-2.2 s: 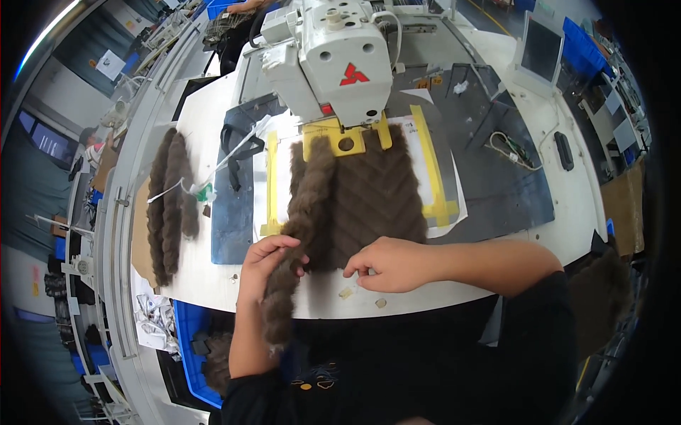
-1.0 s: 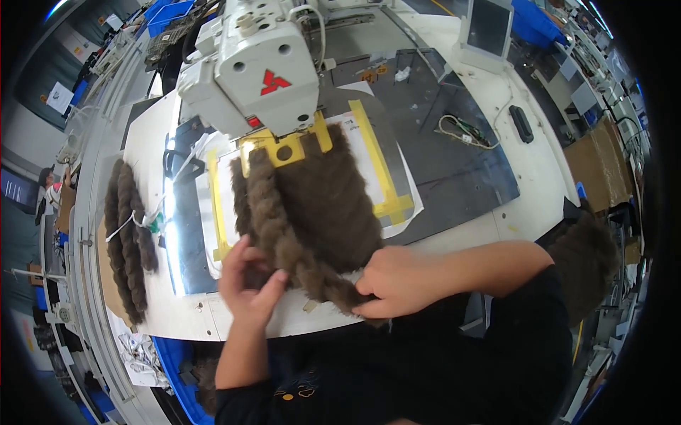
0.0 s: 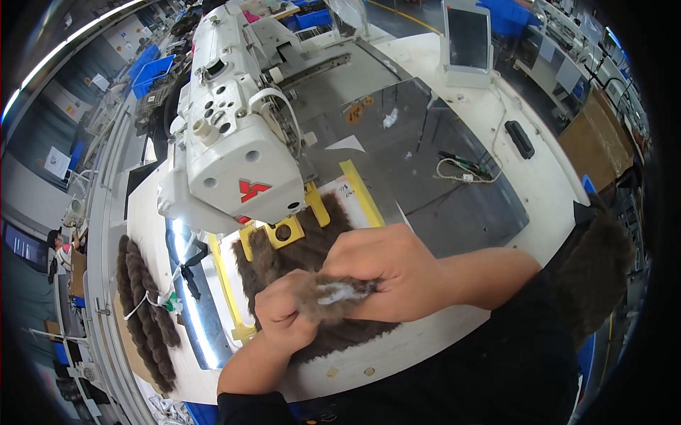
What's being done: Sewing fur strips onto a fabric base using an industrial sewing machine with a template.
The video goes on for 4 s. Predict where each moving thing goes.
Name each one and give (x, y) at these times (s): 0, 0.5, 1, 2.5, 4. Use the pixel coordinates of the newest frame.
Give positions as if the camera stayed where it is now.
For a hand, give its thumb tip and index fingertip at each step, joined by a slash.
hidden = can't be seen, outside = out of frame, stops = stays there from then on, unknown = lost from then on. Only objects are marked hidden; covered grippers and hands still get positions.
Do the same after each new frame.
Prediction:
braided brown fur strip: (314, 292) (326, 295) (349, 283) (332, 289) (330, 286)
left hand: (315, 301)/(318, 300) (329, 305)/(333, 298) (331, 288)/(348, 251) (310, 251)/(314, 237) (310, 249)/(311, 238)
right hand: (333, 310)/(321, 282) (334, 311)/(336, 283) (338, 228)/(347, 219) (319, 206)/(323, 194) (336, 219)/(319, 222)

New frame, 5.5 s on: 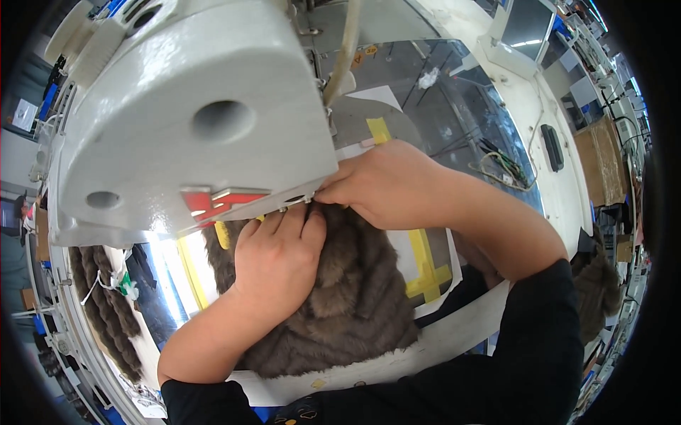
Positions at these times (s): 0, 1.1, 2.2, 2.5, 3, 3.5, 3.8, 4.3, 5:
braided brown fur strip: (331, 292) (343, 290) (327, 274) (317, 288) (310, 291) (312, 294) (314, 311) (322, 310) (315, 303)
brown chevron fur panel: (325, 308) (325, 308) (309, 299) (308, 303) (311, 301) (313, 302) (319, 304) (326, 302) (315, 299)
left hand: (304, 237)/(311, 212) (313, 258)/(322, 220) (291, 248)/(298, 216) (290, 247)/(298, 224) (288, 246)/(293, 228) (285, 257)/(294, 237) (286, 268)/(296, 247) (293, 273)/(306, 247) (285, 297)/(286, 280)
right hand: (353, 198)/(335, 200) (350, 182)/(329, 182) (338, 167)/(318, 158) (356, 212)/(323, 206) (348, 214)/(318, 207) (347, 225)/(320, 222) (348, 234)/(328, 236) (356, 236)/(351, 239) (351, 265)/(319, 256)

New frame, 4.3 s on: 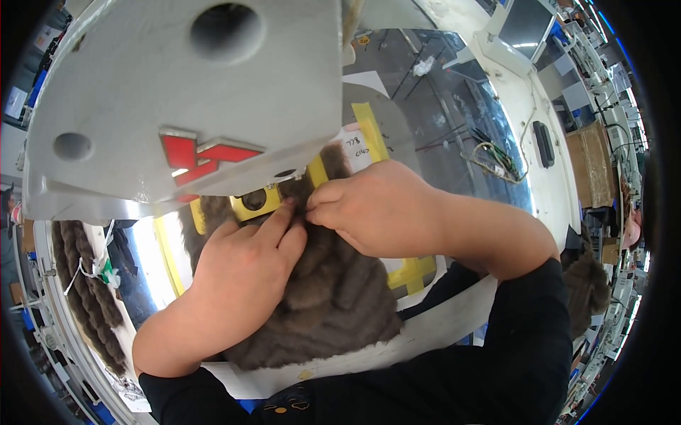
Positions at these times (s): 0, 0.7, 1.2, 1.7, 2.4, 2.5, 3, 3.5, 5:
braided brown fur strip: (308, 297) (299, 290) (357, 260) (384, 278) (518, 296) (573, 295) hidden hidden hidden
brown chevron fur panel: (311, 289) (299, 285) (352, 264) (364, 282) (561, 319) (600, 307) (561, 296) (557, 286) hidden
left hand: (277, 258)/(291, 230) (269, 283)/(270, 265) (343, 291)/(328, 279) (362, 317)/(352, 304) (334, 314)/(341, 291) (331, 305)/(338, 283) (327, 299)/(334, 282) (313, 294)/(320, 279) (189, 389)/(192, 398)
right hand: (343, 220)/(337, 223) (338, 251)/(304, 241) (393, 258)/(377, 245) (436, 202)/(422, 174) (588, 266)/(596, 237) (627, 280)/(639, 257) (614, 279)/(613, 277) (567, 277)/(571, 286) (456, 181)/(449, 152)

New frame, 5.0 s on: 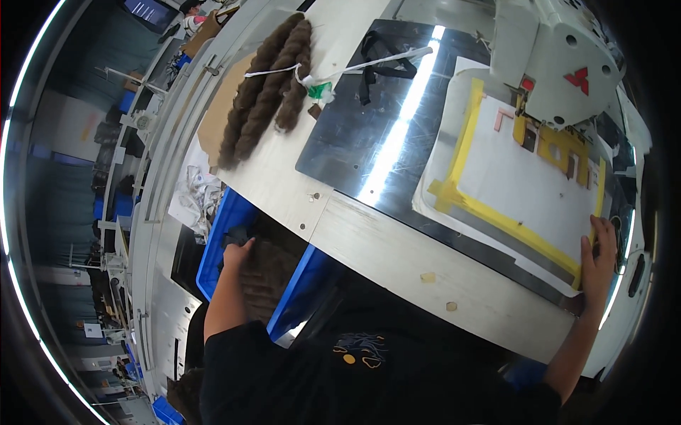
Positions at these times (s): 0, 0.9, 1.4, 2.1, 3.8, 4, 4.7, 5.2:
brown chevron fur panel with black straps: (266, 278) (264, 273) (253, 273) (214, 227) (496, 272) (493, 268) (504, 249) (508, 252)
left hand: (250, 239)/(239, 247) (241, 238)/(233, 249) (235, 249)/(240, 254) (200, 213)/(204, 196) (522, 178)/(535, 149) (490, 137)/(488, 130) (486, 110)/(481, 99) (497, 185)/(495, 155)
right hand: (588, 240)/(595, 219) (588, 245)/(596, 223) (586, 247)/(593, 224) (569, 260)/(575, 238) (562, 205)/(560, 197) (580, 205)/(581, 217) (588, 151)/(587, 161) (580, 238)/(585, 222)

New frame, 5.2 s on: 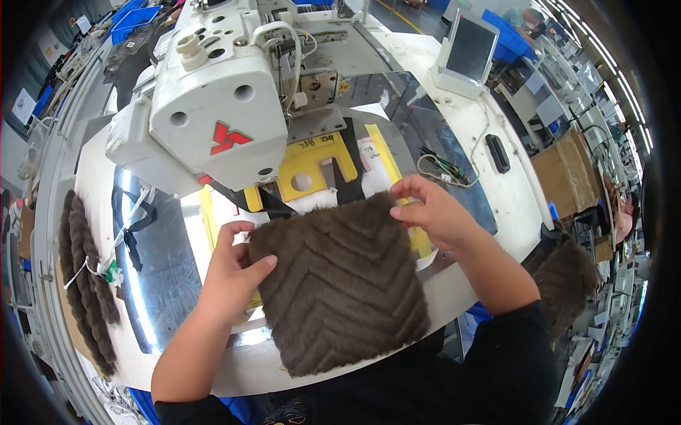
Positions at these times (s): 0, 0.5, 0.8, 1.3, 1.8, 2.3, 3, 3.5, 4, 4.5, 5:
brown chevron fur panel with black straps: (339, 282) (352, 297) (339, 284) (342, 300) (332, 278) (329, 261) (330, 249) (330, 248) (331, 253) (321, 254) (322, 253)
left hand: (271, 258)/(254, 231) (275, 278)/(274, 244) (263, 265)/(259, 227) (267, 286)/(271, 241) (259, 259)/(249, 229) (250, 233)/(246, 213) (238, 235)/(231, 215) (233, 233)/(228, 215) (236, 234)/(234, 219) (251, 230)/(246, 220) (252, 230)/(247, 213)
right hand: (394, 214)/(390, 194) (388, 227)/(389, 219) (378, 215)/(377, 204) (381, 240)/(358, 207) (377, 217)/(369, 190) (369, 194)/(367, 178) (361, 199)/(363, 174) (361, 192)/(357, 166) (364, 200)/(356, 173) (375, 190)/(364, 164) (378, 185)/(366, 160)

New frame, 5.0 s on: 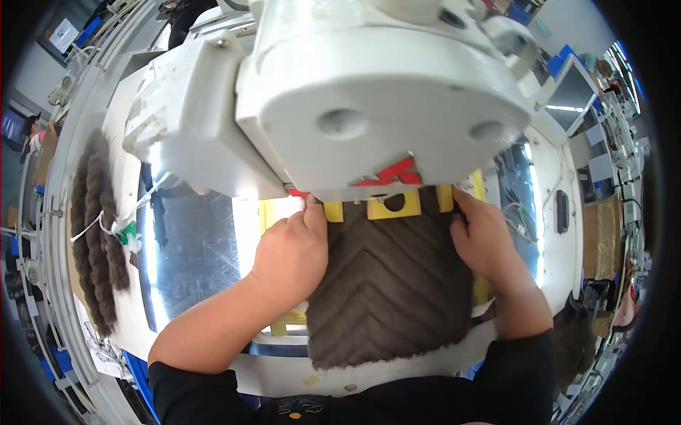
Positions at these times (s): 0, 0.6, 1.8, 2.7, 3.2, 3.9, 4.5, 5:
braided brown fur strip: hidden hidden (100, 189) outside (429, 290) (405, 322) (406, 323) (422, 326)
left hand: (310, 230)/(309, 208) (302, 224)/(303, 204) (100, 201)/(93, 200) unknown
right hand: (460, 218)/(454, 185) (454, 217)/(449, 184) (452, 211)/(446, 180) (389, 401)/(386, 335) (449, 284)/(455, 264) (397, 333)/(395, 314) (390, 332)/(382, 320) (389, 328)/(379, 320)

